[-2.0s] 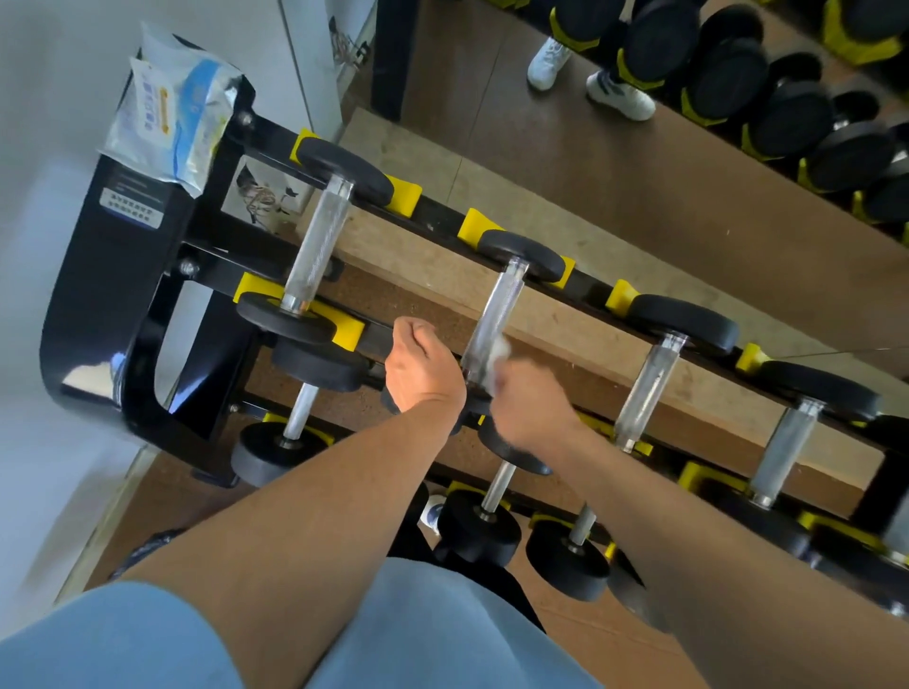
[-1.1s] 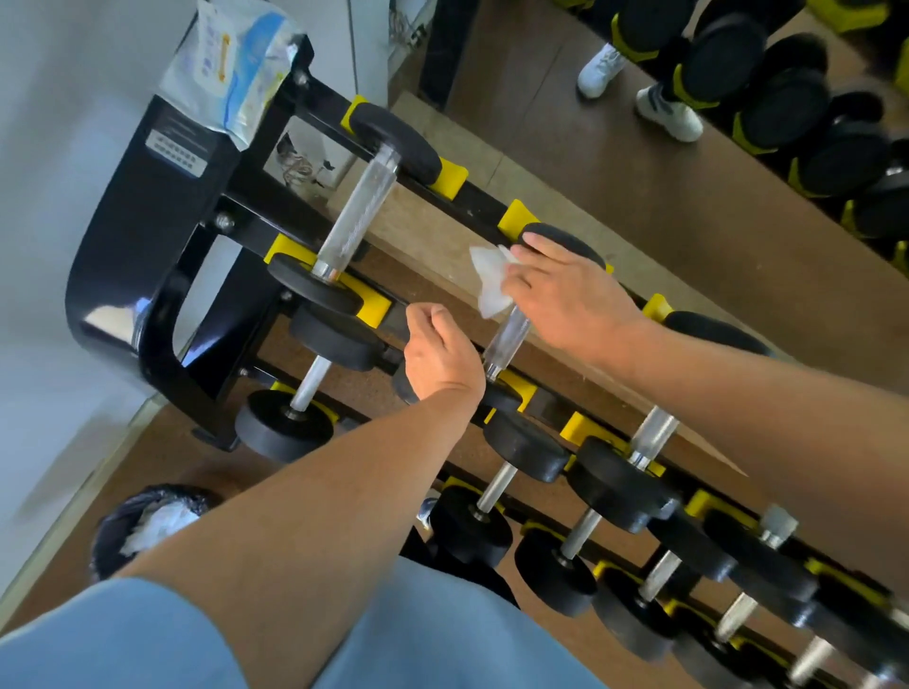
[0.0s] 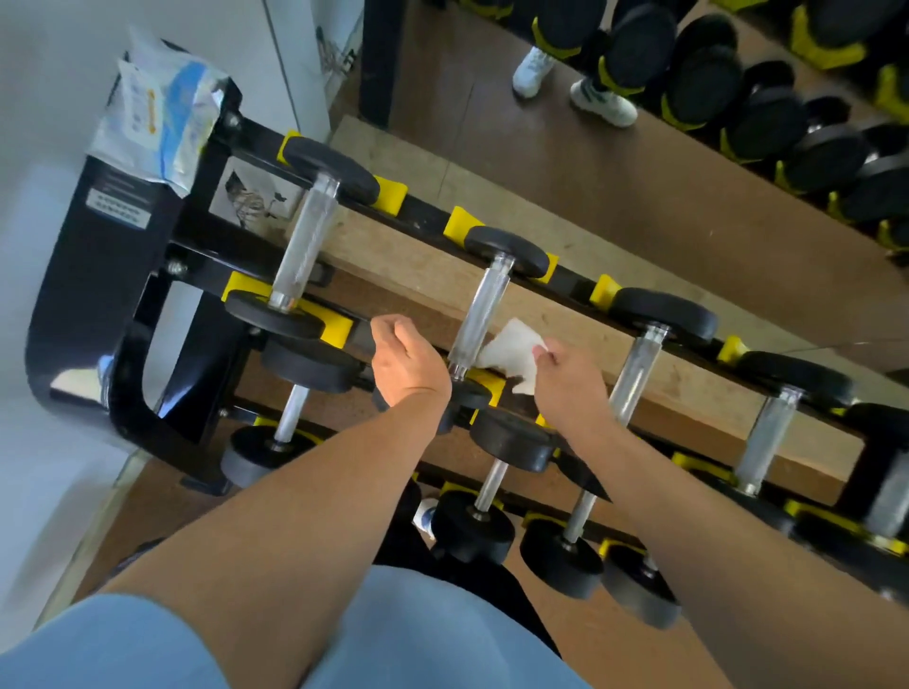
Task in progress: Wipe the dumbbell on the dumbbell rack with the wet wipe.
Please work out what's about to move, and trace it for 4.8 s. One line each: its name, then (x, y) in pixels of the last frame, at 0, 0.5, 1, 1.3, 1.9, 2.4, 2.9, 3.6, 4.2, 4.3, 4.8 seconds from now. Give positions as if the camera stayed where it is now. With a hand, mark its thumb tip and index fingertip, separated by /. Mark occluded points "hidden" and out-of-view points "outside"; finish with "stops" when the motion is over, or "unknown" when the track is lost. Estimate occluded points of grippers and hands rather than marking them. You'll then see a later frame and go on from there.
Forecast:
white wet wipe: (513, 352) (532, 306) (494, 354) (483, 359) (470, 376) (710, 508) (735, 423) (657, 407) (650, 327) (629, 352) (617, 363)
left hand: (394, 327)/(408, 322) (400, 327)/(414, 322) (401, 328)/(416, 326) (399, 326)/(415, 324) (379, 391)/(387, 401) (660, 488)/(662, 497) (618, 404)/(611, 408) (565, 381)/(573, 393) (546, 393)/(557, 394) (545, 395)/(556, 394) (544, 399)/(562, 400)
right hand: (540, 346)/(529, 356) (560, 303)/(539, 302) (509, 364)/(501, 354) (487, 388)/(479, 370) (491, 390)/(466, 371) (721, 480)/(706, 466) (759, 429)/(740, 427) (670, 403)/(655, 404) (669, 370)/(651, 337) (651, 377)/(615, 363) (662, 371)/(623, 357)

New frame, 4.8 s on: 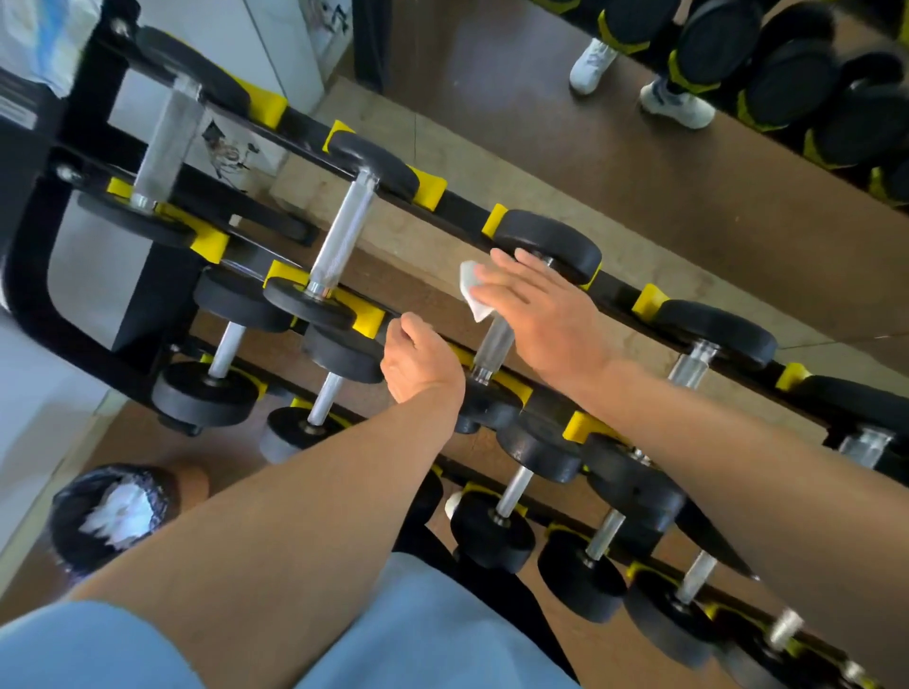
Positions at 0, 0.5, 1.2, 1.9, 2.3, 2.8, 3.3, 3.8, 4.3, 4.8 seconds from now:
white wet wipe: (476, 288) (515, 383) (567, 292) (538, 277) (538, 277) (520, 356) (507, 330) (469, 339) (482, 351) (536, 423)
left hand: (402, 326)/(432, 333) (407, 329)/(433, 331) (415, 321)/(436, 326) (419, 318)/(443, 330) (420, 319)/(444, 332) (421, 317)/(441, 330) (421, 317)/(441, 329) (416, 319)/(437, 327) (412, 321)/(439, 328) (418, 314)/(432, 321)
right hand: (523, 299)/(486, 284) (536, 380)/(512, 378) (575, 294)/(564, 291) (541, 270)/(542, 278) (534, 260)/(532, 273) (535, 343)/(522, 351) (523, 345)/(511, 322) (476, 350)/(469, 345) (495, 394)/(469, 360) (561, 414)/(546, 405)

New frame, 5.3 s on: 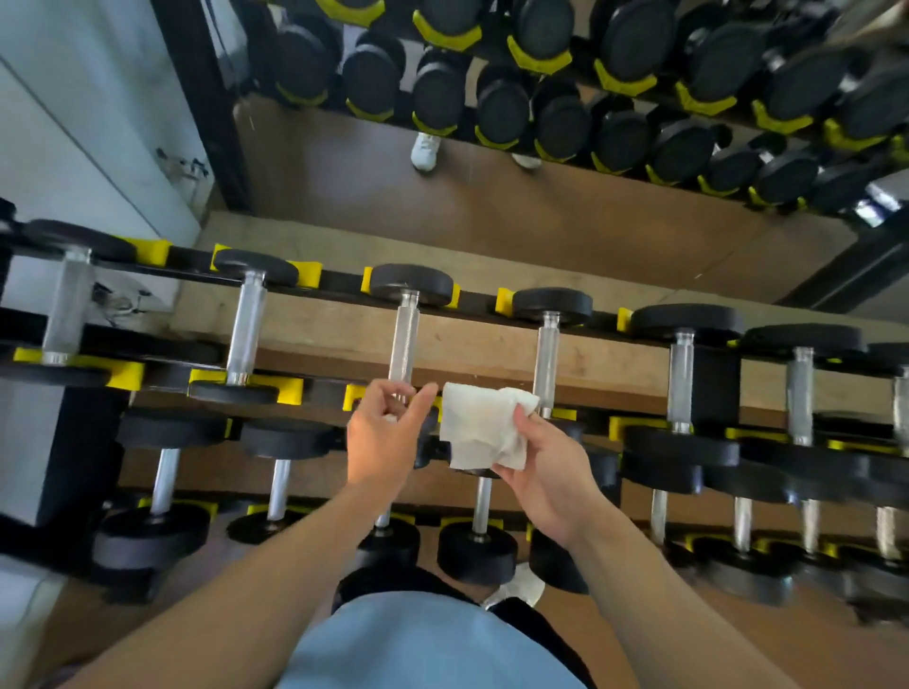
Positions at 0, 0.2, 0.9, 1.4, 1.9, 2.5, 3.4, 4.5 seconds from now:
white wet wipe: (484, 425) (524, 452) (632, 456) (609, 403) (584, 345) (579, 336) (551, 407) (568, 406)
small crumpled white wipe piece: hidden hidden (558, 505) (484, 393) (482, 360) (484, 366) (460, 380) (469, 387)
left hand: (429, 386)/(416, 394) (519, 426)/(505, 427) (577, 460)/(566, 460) (495, 397)/(486, 380) (479, 368)/(478, 354) (481, 372)/(456, 363) (479, 387)/(490, 368) (489, 386)/(501, 389)
right hand: (515, 411)/(501, 400) (556, 430)/(531, 425) (647, 442)/(633, 437) (622, 391)/(616, 393) (597, 335)/(589, 348) (588, 342)/(578, 328) (557, 404)/(534, 407) (573, 406)/(560, 413)

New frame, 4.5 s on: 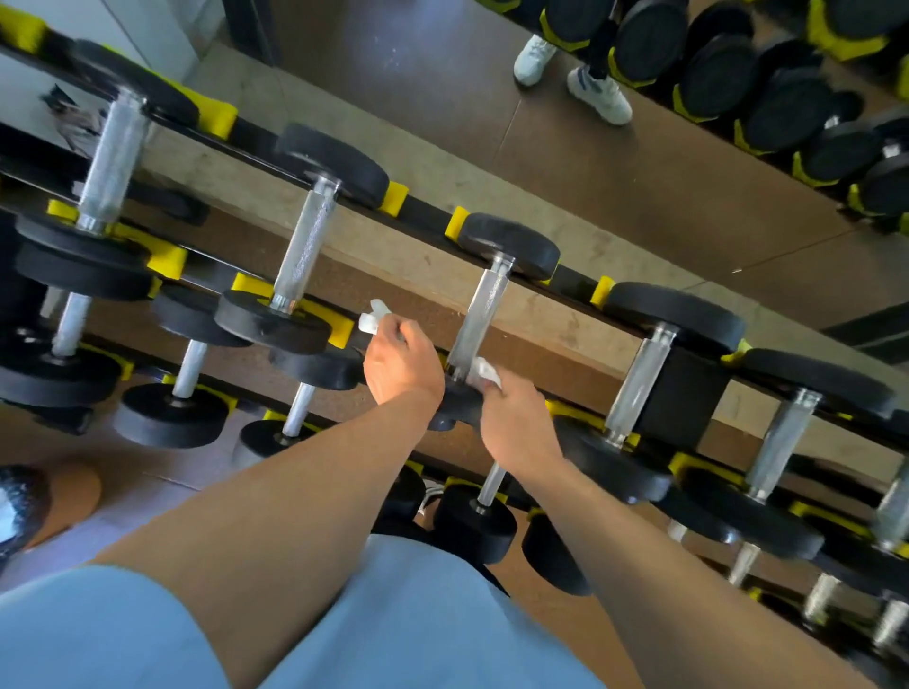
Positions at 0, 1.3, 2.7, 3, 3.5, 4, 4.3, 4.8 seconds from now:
white wet wipe: (484, 374) (487, 291) (471, 307) (460, 313) (453, 347) (524, 288) (479, 296) (501, 275)
right hand: (487, 376)/(475, 379) (469, 321)/(474, 282) (499, 346)/(465, 318) (490, 303)/(472, 270) (461, 375)/(447, 369) (528, 286)/(509, 296) (494, 294)/(509, 281) (520, 272)/(505, 282)

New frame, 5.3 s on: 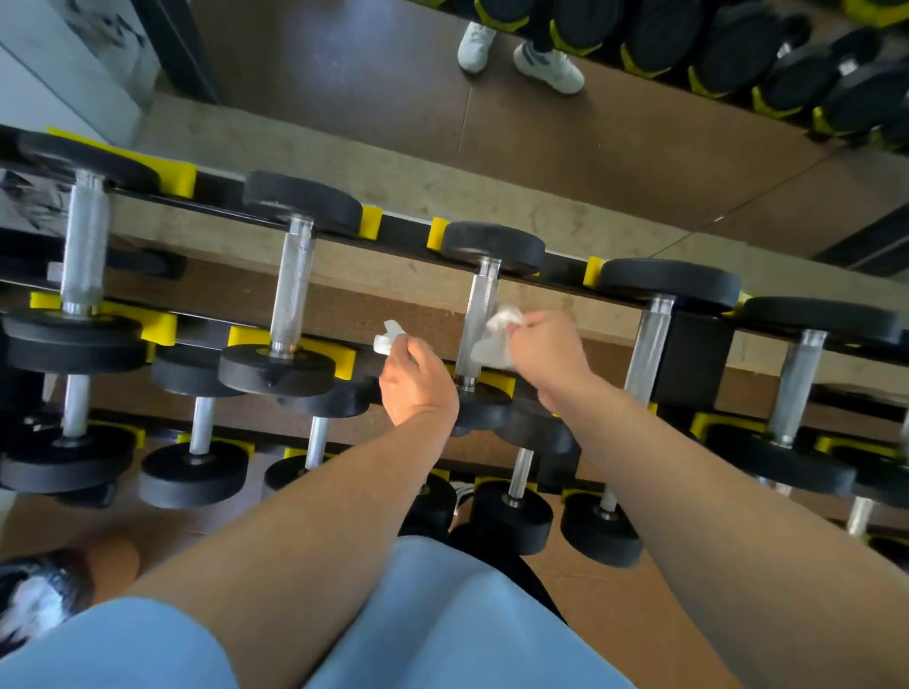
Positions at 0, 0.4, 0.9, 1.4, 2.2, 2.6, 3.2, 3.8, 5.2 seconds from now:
white wet wipe: (497, 335) (484, 382) (463, 376) (459, 379) (525, 298) (469, 326) (436, 279) (544, 321) (465, 347)
right hand: (515, 323)/(503, 323) (502, 399)/(496, 396) (485, 387)/(451, 372) (461, 376)/(448, 371) (526, 292)/(515, 292) (493, 343)/(467, 307) (450, 294)/(441, 281) (546, 307)/(537, 306) (489, 366)/(458, 340)

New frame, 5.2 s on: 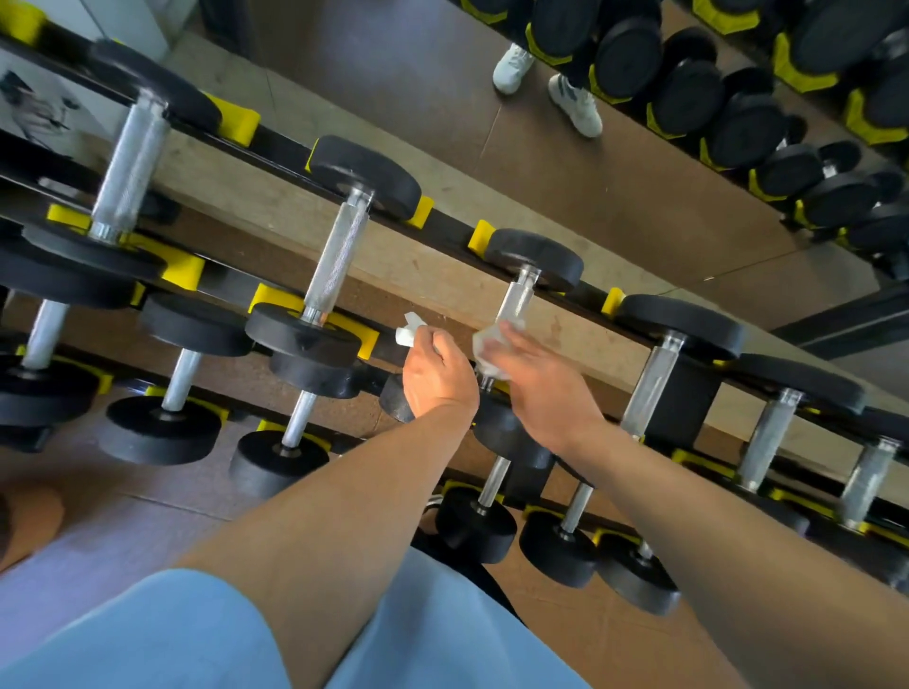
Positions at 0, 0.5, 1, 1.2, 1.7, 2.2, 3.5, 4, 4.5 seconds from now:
white wet wipe: (493, 348) (519, 351) (505, 362) (502, 359) (582, 381) (647, 426) (715, 424) (663, 426) (668, 428)
small crumpled white wipe piece: (409, 330) (412, 329) (413, 329) (414, 329) (414, 329) (415, 311) (599, 402) (588, 394) (563, 412)
left hand: (431, 334)/(450, 339) (436, 333)/(451, 336) (435, 333)/(451, 338) (436, 334)/(452, 339) (436, 334)/(449, 336) (463, 327)/(455, 333) (640, 400)/(630, 399) (616, 405)/(616, 397) (595, 405)/(593, 401)
right hand: (514, 370)/(487, 340) (532, 354)/(518, 340) (495, 360)/(501, 352) (496, 359)/(497, 359) (610, 369)/(601, 368) (688, 414)/(673, 400) (730, 417)/(727, 403) (681, 434)/(660, 408) (697, 431)/(667, 405)

